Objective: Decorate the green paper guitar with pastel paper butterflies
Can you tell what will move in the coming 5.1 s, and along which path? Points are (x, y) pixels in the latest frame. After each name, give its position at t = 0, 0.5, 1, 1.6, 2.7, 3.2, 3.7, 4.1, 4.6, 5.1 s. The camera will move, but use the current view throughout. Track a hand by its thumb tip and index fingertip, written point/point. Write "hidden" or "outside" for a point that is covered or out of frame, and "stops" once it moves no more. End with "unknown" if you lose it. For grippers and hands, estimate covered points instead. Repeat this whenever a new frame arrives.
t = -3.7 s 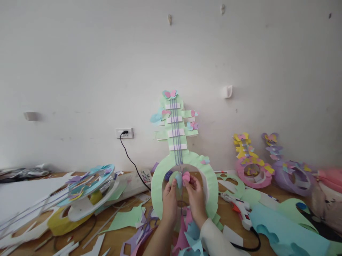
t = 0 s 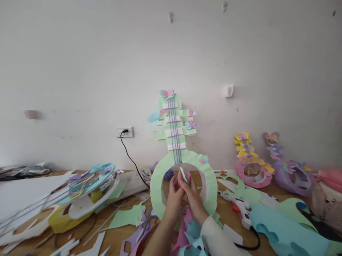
green paper guitar: (178, 156) (178, 156) (178, 156) (178, 156) (178, 156) (175, 157) (148, 141) (153, 147) (182, 150) (199, 158)
large pink and green paper butterfly: (184, 176) (183, 178) (181, 178) (182, 177) (174, 176) (175, 181) (152, 166) (154, 169) (173, 177) (176, 181)
blue paper sheet with cut-out holes: (193, 239) (193, 239) (193, 239) (193, 239) (193, 239) outside outside hidden hidden hidden
left hand: (186, 183)/(179, 173) (185, 182)/(176, 175) (182, 181)/(172, 177) (181, 179)/(174, 173) (176, 177)/(171, 165) (164, 210)/(157, 205) (138, 204)/(132, 200) (137, 207)/(132, 204) (160, 224)/(162, 218) (163, 238)/(174, 229)

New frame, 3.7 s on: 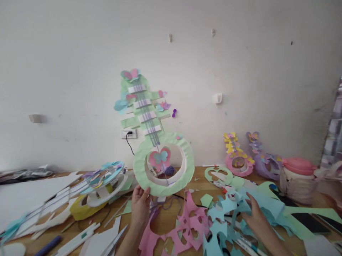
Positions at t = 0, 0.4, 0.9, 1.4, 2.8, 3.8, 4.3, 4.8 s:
green paper guitar: (157, 139) (161, 144) (183, 146) (197, 150) (201, 148) (190, 158) (192, 155) (213, 162)
large pink and green paper butterfly: (160, 159) (162, 162) (177, 167) (180, 169) (196, 175) (190, 182) (190, 175) (201, 189)
blue paper sheet with cut-out holes: (227, 217) (234, 241) stops
left hand: (151, 187)/(145, 186) (151, 189)/(145, 188) (169, 201)/(169, 198) (172, 209)/(180, 203) (161, 193)/(167, 188) (174, 209)/(169, 197) (170, 204)/(162, 193) (171, 206)/(164, 193)
right hand: (244, 209)/(244, 192) (222, 196)/(217, 186) (190, 196)/(184, 185) (194, 188)/(190, 185) (216, 185)/(215, 180) (217, 178)/(214, 170) (216, 166)/(217, 158) (240, 121)/(235, 112)

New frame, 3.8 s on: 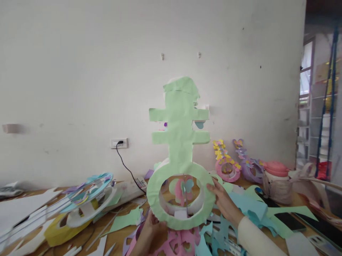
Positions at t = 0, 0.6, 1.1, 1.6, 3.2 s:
green paper guitar: (181, 165) (183, 163) (201, 167) (202, 169) (192, 171)
large pink and green paper butterfly: (182, 190) (182, 182) (191, 194) (197, 200) (185, 182)
left hand: (166, 220)/(160, 208) (161, 215)/(153, 204) (163, 216)/(155, 204) unknown
right hand: (206, 183)/(204, 175) (204, 172)/(206, 164) (220, 129)/(216, 122) (217, 130)/(207, 124) unknown

